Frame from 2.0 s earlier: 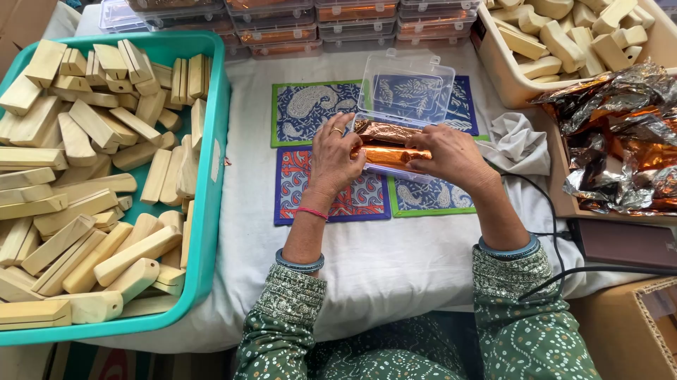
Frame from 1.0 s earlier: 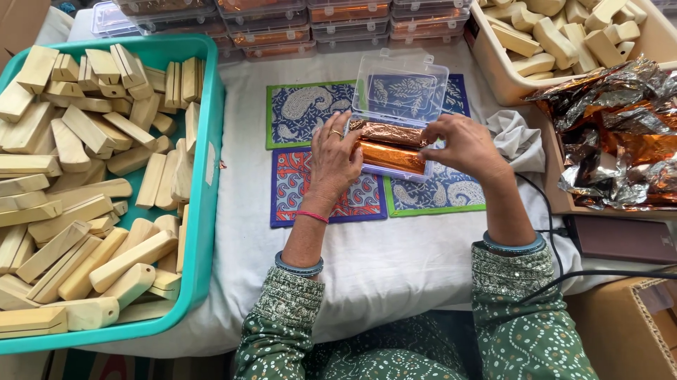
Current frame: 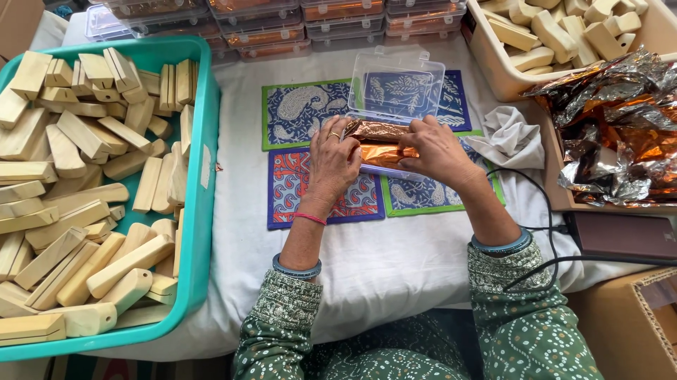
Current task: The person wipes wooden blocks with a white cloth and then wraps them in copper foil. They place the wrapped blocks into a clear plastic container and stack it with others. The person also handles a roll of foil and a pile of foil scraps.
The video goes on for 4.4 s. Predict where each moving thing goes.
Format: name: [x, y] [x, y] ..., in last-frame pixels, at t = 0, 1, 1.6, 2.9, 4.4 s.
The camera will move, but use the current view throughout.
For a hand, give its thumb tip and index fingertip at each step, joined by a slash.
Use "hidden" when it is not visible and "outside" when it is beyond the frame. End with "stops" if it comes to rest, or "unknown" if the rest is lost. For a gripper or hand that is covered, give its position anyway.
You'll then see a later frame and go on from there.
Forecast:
left hand: [358, 151]/[357, 149] [364, 138]/[366, 128] [367, 138]/[366, 121] [332, 132]/[330, 125] [362, 176]/[355, 133]
right hand: [403, 167]/[402, 147] [425, 139]/[420, 132] [418, 141]/[414, 130] [458, 87]/[435, 87] [418, 140]/[418, 123]

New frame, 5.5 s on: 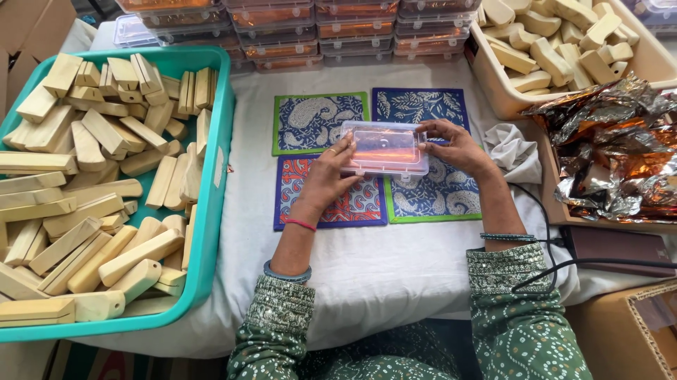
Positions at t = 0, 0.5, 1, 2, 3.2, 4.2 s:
clear plastic container with hinged lid: [384, 148] [381, 145] [369, 125] [361, 126] [358, 128] outside
orange foil-wrapped block: [385, 156] [382, 153] [369, 133] [361, 135] [359, 137] hidden
dark copper foil-wrapped block: [385, 139] [382, 136] [369, 114] hidden hidden hidden
left hand: [361, 179]/[357, 140] [341, 152]/[339, 142] [332, 142]/[328, 129] [325, 143]/[329, 140] [320, 146]/[319, 149] outside
right hand: [418, 150]/[416, 133] [416, 148]/[421, 145] [408, 134]/[409, 120] [404, 129]/[401, 124] [399, 137]/[397, 130] [378, 173]/[376, 151]

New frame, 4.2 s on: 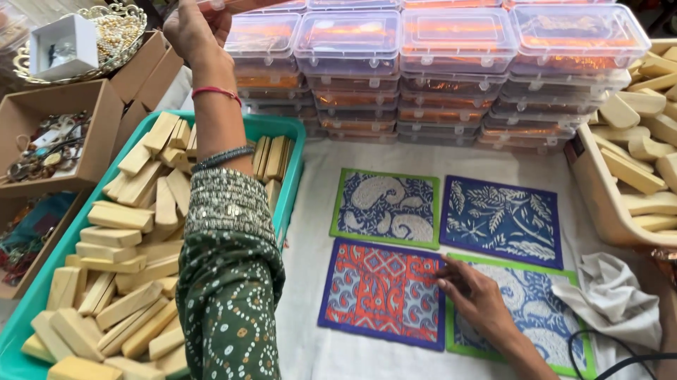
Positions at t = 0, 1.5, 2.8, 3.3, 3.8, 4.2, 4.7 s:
white cloth: [613, 301] [613, 301] [613, 301] [613, 301] [613, 301] [578, 275] [555, 250]
left hand: outside/[204, 4] [458, 241]/[457, 232] [448, 252]/[451, 252] [450, 264]/[451, 262] [450, 264]/[453, 258] [451, 268]/[451, 262] [389, 198]/[380, 180]
right hand: [443, 284]/[445, 257] [440, 302]/[440, 291] [439, 298]/[436, 287] [446, 292]/[442, 282] [447, 291]/[445, 281] [585, 293]/[589, 259] [573, 257]/[566, 238]

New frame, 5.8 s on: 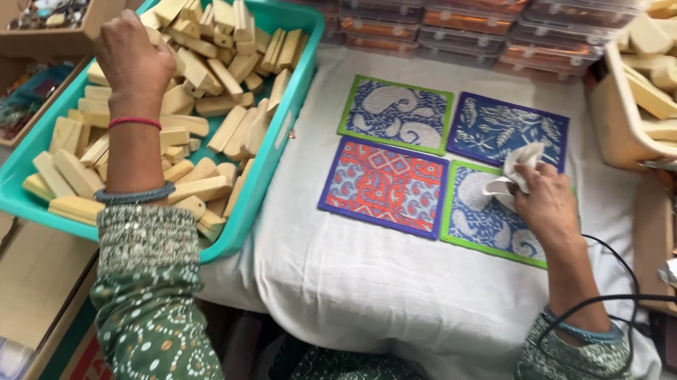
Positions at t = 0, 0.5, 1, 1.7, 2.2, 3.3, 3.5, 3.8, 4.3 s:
white cloth: [515, 173] [529, 144] [509, 144] [496, 102] [440, 162] [453, 133] [421, 157] [501, 111] [433, 154]
pale wooden block: [154, 40] [472, 77] [476, 146] [465, 149] [458, 133] [448, 121] [437, 120] [465, 140] [444, 127]
left hand: [150, 42]/[135, 31] [455, 45]/[454, 40] [474, 115]/[492, 119] [464, 123]/[481, 126] [445, 121]/[459, 124] [438, 113]/[455, 106] [425, 112]/[440, 104] [463, 129]/[471, 113] [421, 107]/[448, 104]
right hand: [514, 191]/[517, 165] [529, 164]/[538, 137] [508, 166]/[512, 144] [491, 123]/[502, 102] [452, 172]/[446, 157] [449, 156]/[456, 135] [435, 181]/[424, 160] [499, 135]/[506, 108] [446, 168]/[438, 163]

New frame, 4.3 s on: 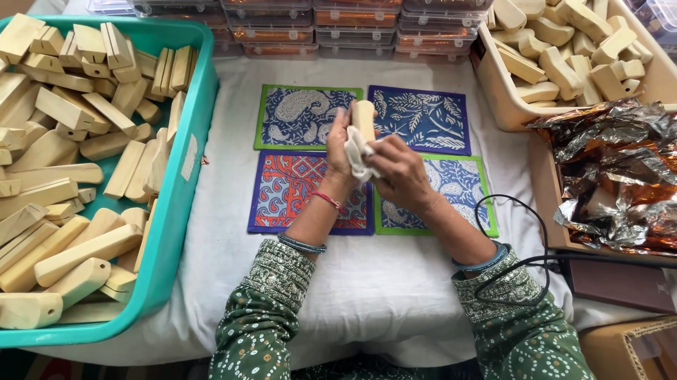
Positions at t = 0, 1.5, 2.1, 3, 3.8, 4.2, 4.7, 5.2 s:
white cloth: [359, 154] [345, 172] [424, 117] [381, 138] [357, 161] [418, 111] [358, 172] [403, 115]
pale wooden block: [363, 126] [360, 122] [396, 138] [377, 134] [383, 133] [391, 140] [368, 129] [382, 142]
left hand: [338, 109]/[364, 102] [347, 115]/[363, 116] [395, 134]/[396, 124] [357, 116]/[378, 113] [348, 115]/[375, 113] [385, 129]/[393, 115] [335, 109]/[364, 103] [371, 122]/[383, 103]
right hand: [375, 166]/[365, 162] [359, 182]/[343, 163] [426, 121]/[420, 112] [383, 157]/[377, 136] [361, 174]/[355, 153] [420, 123]/[419, 101] [374, 176]/[356, 164] [407, 130]/[406, 107]

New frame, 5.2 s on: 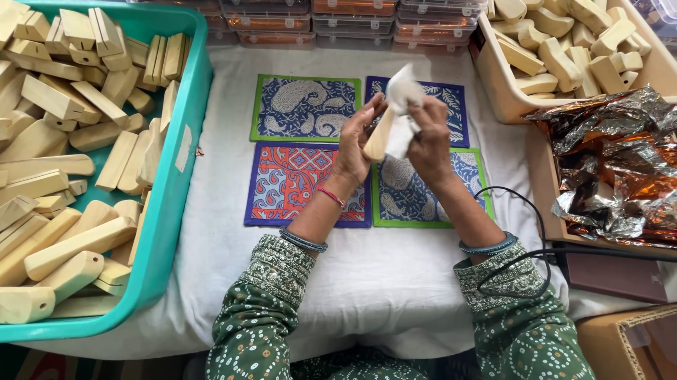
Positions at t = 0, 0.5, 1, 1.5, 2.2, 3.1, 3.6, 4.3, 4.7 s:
white cloth: [403, 106] [373, 129] [437, 108] [397, 129] [420, 128] [376, 131] [416, 129] [425, 116] [396, 120]
pale wooden block: [382, 133] [378, 126] [399, 107] [377, 112] [399, 144] [367, 125] [398, 136] [394, 144] [382, 130]
left hand: [370, 112]/[383, 93] [340, 99]/[368, 89] [373, 111]/[382, 105] [370, 106]/[382, 100] [396, 125]/[402, 126] [357, 106]/[375, 93] [389, 119]/[393, 111] [385, 116]/[406, 131] [366, 112]/[393, 112]
right hand: [407, 121]/[406, 98] [368, 154]/[368, 127] [427, 109]/[434, 98] [390, 135]/[397, 123] [415, 118]/[411, 114] [373, 149]/[372, 113] [415, 116]/[412, 114] [415, 113]/[413, 109] [398, 124]/[401, 100]

